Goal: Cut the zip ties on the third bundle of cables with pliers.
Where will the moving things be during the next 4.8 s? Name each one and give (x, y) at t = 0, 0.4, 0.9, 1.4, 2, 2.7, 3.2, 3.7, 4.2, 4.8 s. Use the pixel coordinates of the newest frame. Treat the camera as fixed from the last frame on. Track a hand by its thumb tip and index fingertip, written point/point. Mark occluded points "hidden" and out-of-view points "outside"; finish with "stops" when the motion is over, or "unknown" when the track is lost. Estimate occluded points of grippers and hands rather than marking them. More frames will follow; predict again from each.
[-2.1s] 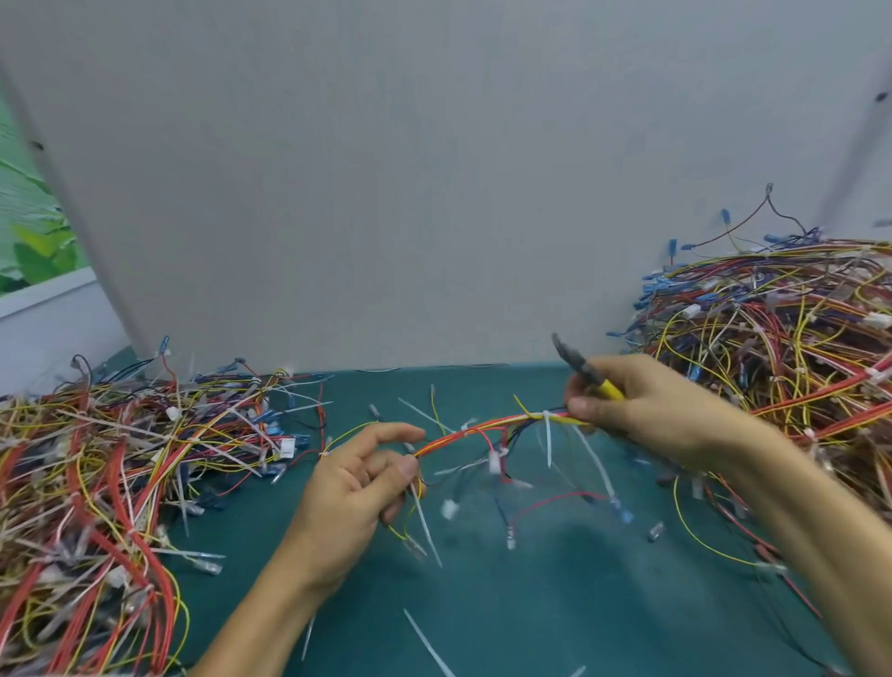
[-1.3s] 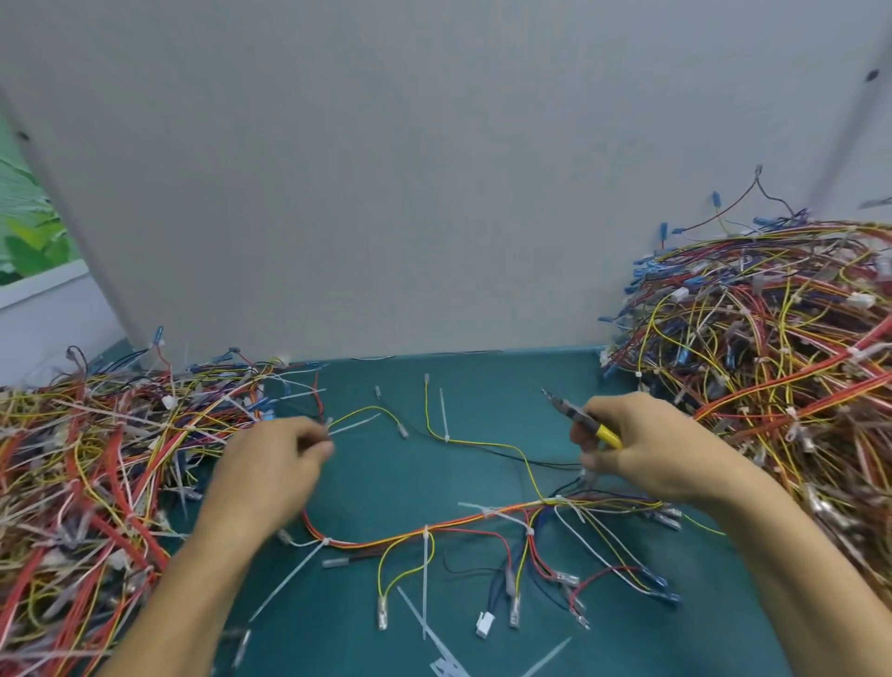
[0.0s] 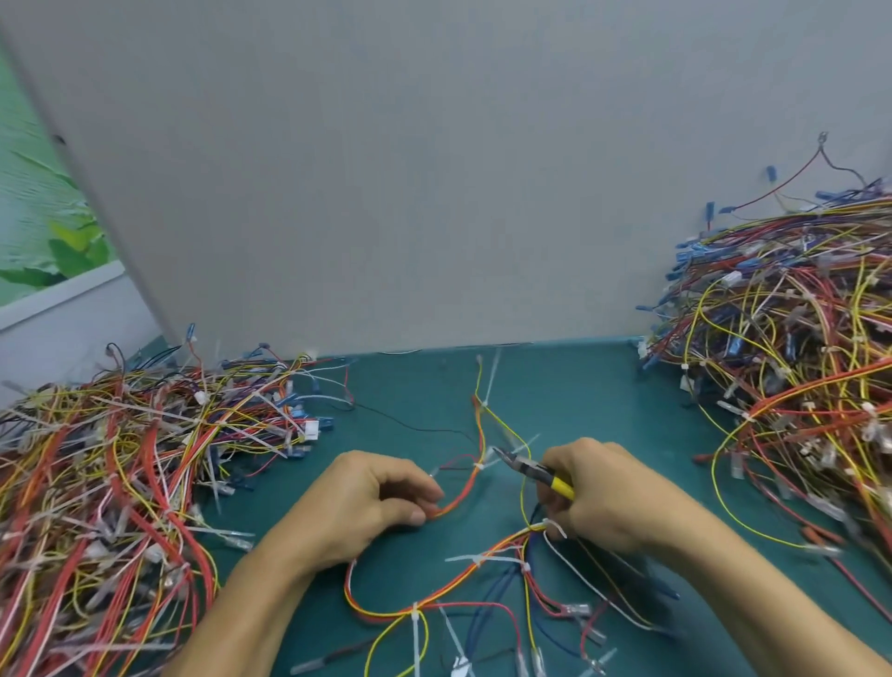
yellow-handled cutting pliers: (552, 482) (564, 468) (578, 471) (628, 444) (613, 463) (642, 485) (680, 510) (653, 526) stops
red, orange and yellow cable bundle: (415, 609) (427, 576) (423, 579) (422, 582) (437, 575) (426, 568) (424, 581) stops
left hand: (414, 518)/(440, 498) (406, 498)/(428, 469) (419, 498)/(430, 467) (460, 500)/(477, 485) (515, 551)/(511, 547) (537, 509)/(540, 482) (571, 510)/(566, 513) (568, 501)/(571, 511) stops
right hand: (556, 518)/(555, 502) (546, 504)/(564, 491) (561, 513)/(569, 492) (614, 478)/(605, 466) (603, 502)/(594, 477) (622, 498)/(627, 480) (699, 511)/(719, 512) (663, 517)/(648, 511) (639, 523)/(633, 514) (632, 525)/(644, 519)

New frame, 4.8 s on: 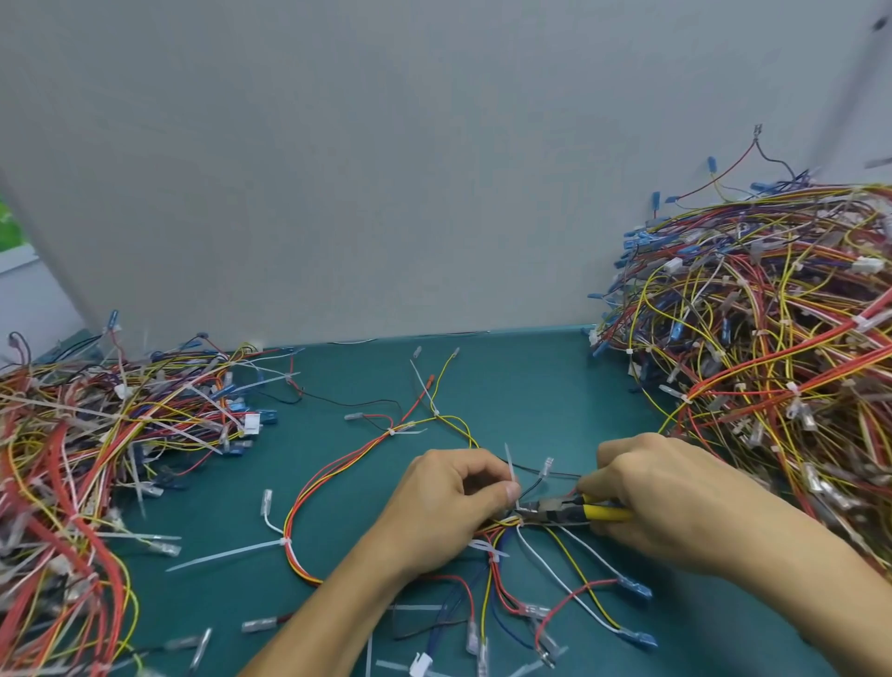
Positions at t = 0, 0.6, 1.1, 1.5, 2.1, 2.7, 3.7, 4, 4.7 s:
yellow-handled cutting pliers: (592, 512) (589, 514) (589, 538) (583, 564) (572, 570) (571, 567) (559, 573) (557, 544) (534, 527)
red, orange and yellow cable bundle: (360, 576) (360, 576) (374, 576) (379, 581) (371, 584) (366, 592) (365, 588) (361, 577) (366, 577)
left hand: (517, 487)/(516, 498) (514, 479)/(515, 491) (429, 461)/(438, 450) (472, 553)/(492, 527) (436, 540)/(494, 548) (489, 556)/(487, 550) (485, 531)/(467, 540) (433, 463)/(437, 491) (433, 520)/(424, 522)
right hand: (577, 509)/(589, 502) (572, 514)/(582, 496) (595, 529)/(594, 520) (594, 547)/(586, 532) (585, 556)/(576, 542) (587, 555)/(578, 543) (570, 549)/(576, 547) (545, 528)/(554, 516) (548, 511)/(529, 477)

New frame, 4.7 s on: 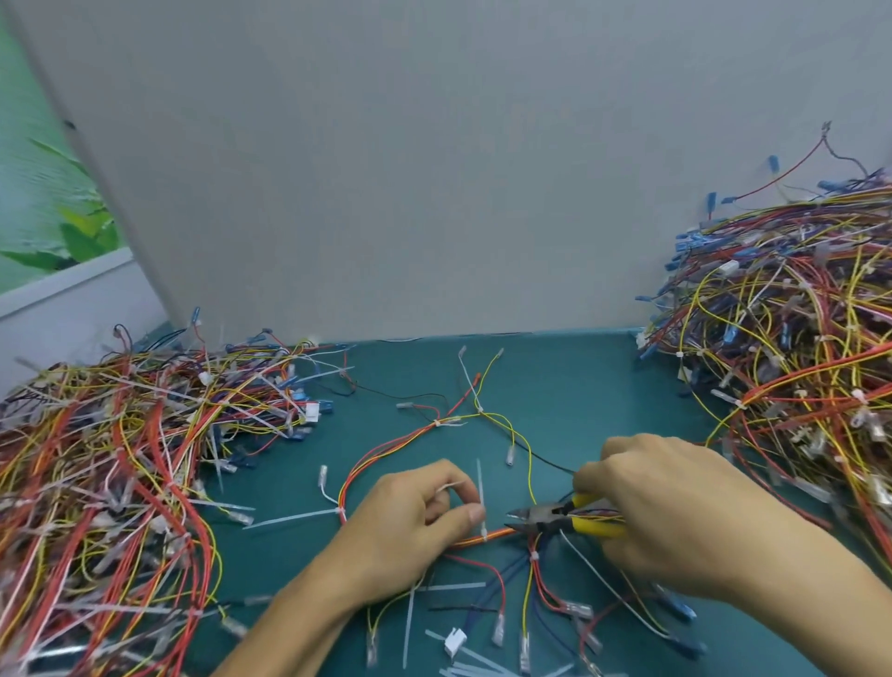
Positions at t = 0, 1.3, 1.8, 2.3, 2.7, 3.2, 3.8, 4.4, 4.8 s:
yellow-handled cutting pliers: (578, 521) (553, 531) (552, 534) (517, 532) (544, 525) (544, 533) (538, 554) stops
red, orange and yellow cable bundle: (418, 556) (419, 561) (418, 560) (419, 552) (463, 563) (466, 558) (461, 561) stops
bunch of white zip tie tails: hidden (460, 489) (463, 489) (375, 431) (418, 513) (438, 521) (433, 504) stops
left hand: (481, 507)/(472, 509) (481, 502)/(475, 516) (485, 497)/(476, 517) (388, 448)/(398, 434) (447, 554)/(449, 535) (466, 535)/(461, 550) (464, 529)/(454, 540) stops
right hand: (594, 506)/(575, 473) (573, 525)/(577, 518) (575, 524)/(576, 519) (519, 545)/(513, 527) (542, 533)/(544, 516) (551, 544)/(552, 532) (554, 560)/(570, 555) (561, 553)/(557, 549) (555, 547)/(555, 547)

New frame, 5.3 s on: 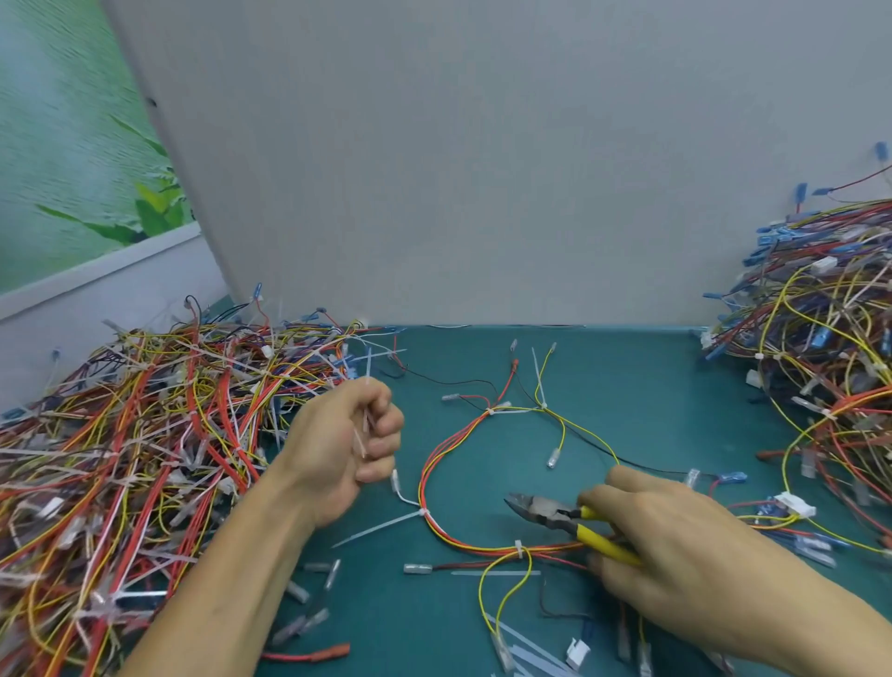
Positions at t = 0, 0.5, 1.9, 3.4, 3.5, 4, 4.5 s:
yellow-handled cutting pliers: (584, 528) (540, 508) (509, 555) (491, 550) (491, 549) (532, 588) (559, 544)
red, orange and yellow cable bundle: (519, 550) (519, 550) (494, 565) (486, 567) (487, 566) (527, 633) (539, 625)
bunch of white zip tie tails: (364, 426) (385, 475) (437, 467) (433, 463) (434, 454) (403, 397) (482, 419)
left hand: (385, 394)/(379, 407) (385, 535)/(378, 525) (456, 479)/(438, 517) (446, 477)/(416, 493) (440, 468)/(415, 487) (410, 420)/(428, 413) (500, 421)/(468, 415)
right hand: (573, 544)/(597, 530) (530, 532)/(535, 493) (515, 570)/(548, 561) (506, 547)/(513, 540) (507, 550)/(509, 541) (556, 591)/(551, 566) (576, 547)/(575, 528)

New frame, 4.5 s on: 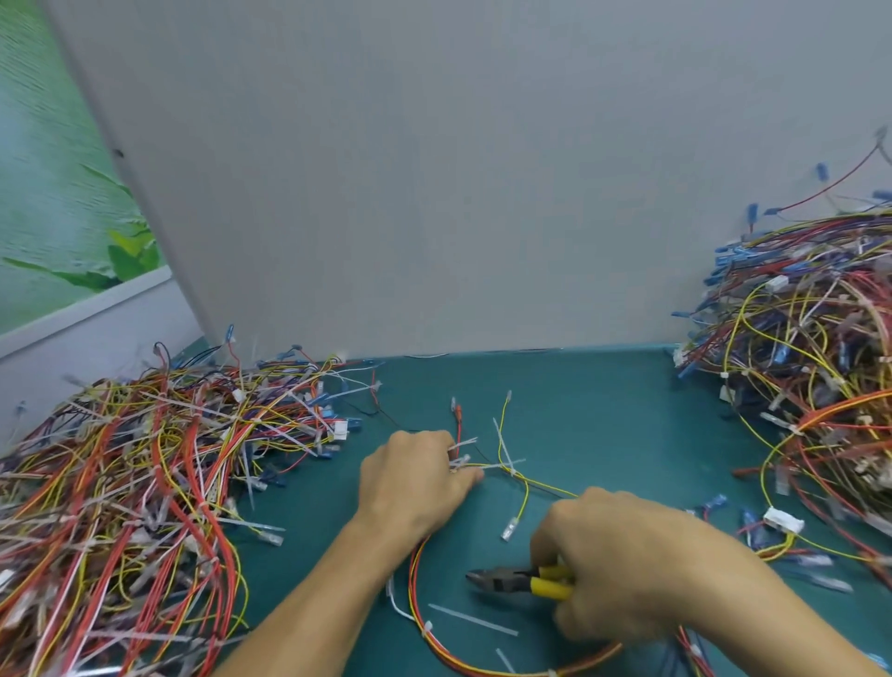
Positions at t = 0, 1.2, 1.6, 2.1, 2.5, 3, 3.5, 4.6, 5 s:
yellow-handled cutting pliers: (538, 584) (499, 504) (495, 505) (496, 504) (493, 503) (579, 502) (587, 488) (560, 499) (555, 502)
red, orange and yellow cable bundle: (523, 673) (432, 667) (432, 668) (434, 667) (434, 667) (434, 667) (432, 663) outside outside
bunch of white zip tie tails: (460, 452) (427, 443) (429, 443) (430, 443) (417, 441) (405, 406) (477, 453) stops
left hand: (478, 454)/(446, 449) (446, 474)/(440, 479) (446, 472)/(436, 474) (448, 472)/(435, 472) (441, 463)/(427, 466) (418, 433)/(434, 437) (507, 467)/(509, 448) (502, 461)/(486, 485) (503, 461)/(476, 485)
right hand: (554, 587)/(554, 565) (506, 500)/(515, 499) (504, 494)/(511, 495) (515, 490)/(520, 498) (521, 496)/(520, 502) (591, 503)/(587, 484) (598, 490)/(608, 476) (575, 493)/(579, 484) (573, 491)/(570, 492)

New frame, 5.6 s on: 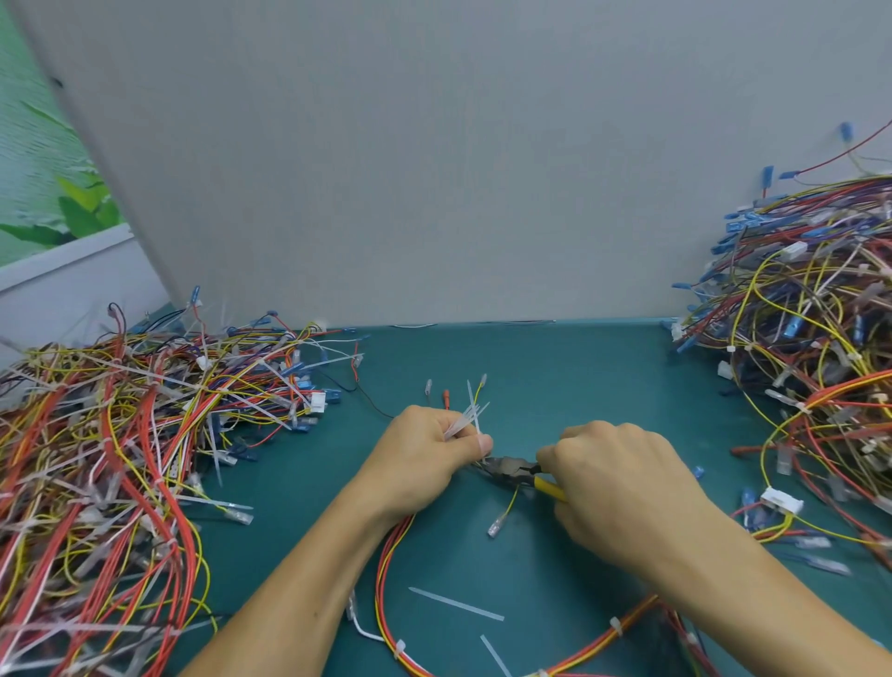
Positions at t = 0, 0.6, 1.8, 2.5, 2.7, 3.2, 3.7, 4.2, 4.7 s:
yellow-handled cutting pliers: (541, 482) (557, 485) (590, 409) (608, 373) (600, 383) (645, 434) (677, 386) (694, 329) (773, 316)
red, orange and yellow cable bundle: (538, 673) (541, 673) (496, 449) (496, 415) (494, 439) (480, 420) (509, 419) (541, 453) (545, 409)
bunch of white zip tie tails: (466, 420) (461, 416) (534, 578) (534, 593) (534, 593) (534, 593) (534, 593) hidden hidden
left hand: (490, 437)/(464, 462) (481, 434)/(460, 460) (531, 597)/(526, 572) (440, 407)/(417, 465) (449, 419)/(446, 413) (415, 371)/(407, 346) (371, 341)/(401, 376) (406, 391)/(421, 331) (375, 325)/(382, 283)
right hand: (561, 472)/(558, 475) (577, 477)/(580, 472) (573, 432)/(589, 407) (585, 399)/(598, 369) (578, 412)/(591, 380) (609, 438)/(614, 449) (632, 382)/(635, 402) (628, 333)/(647, 291) (709, 297)/(727, 286)

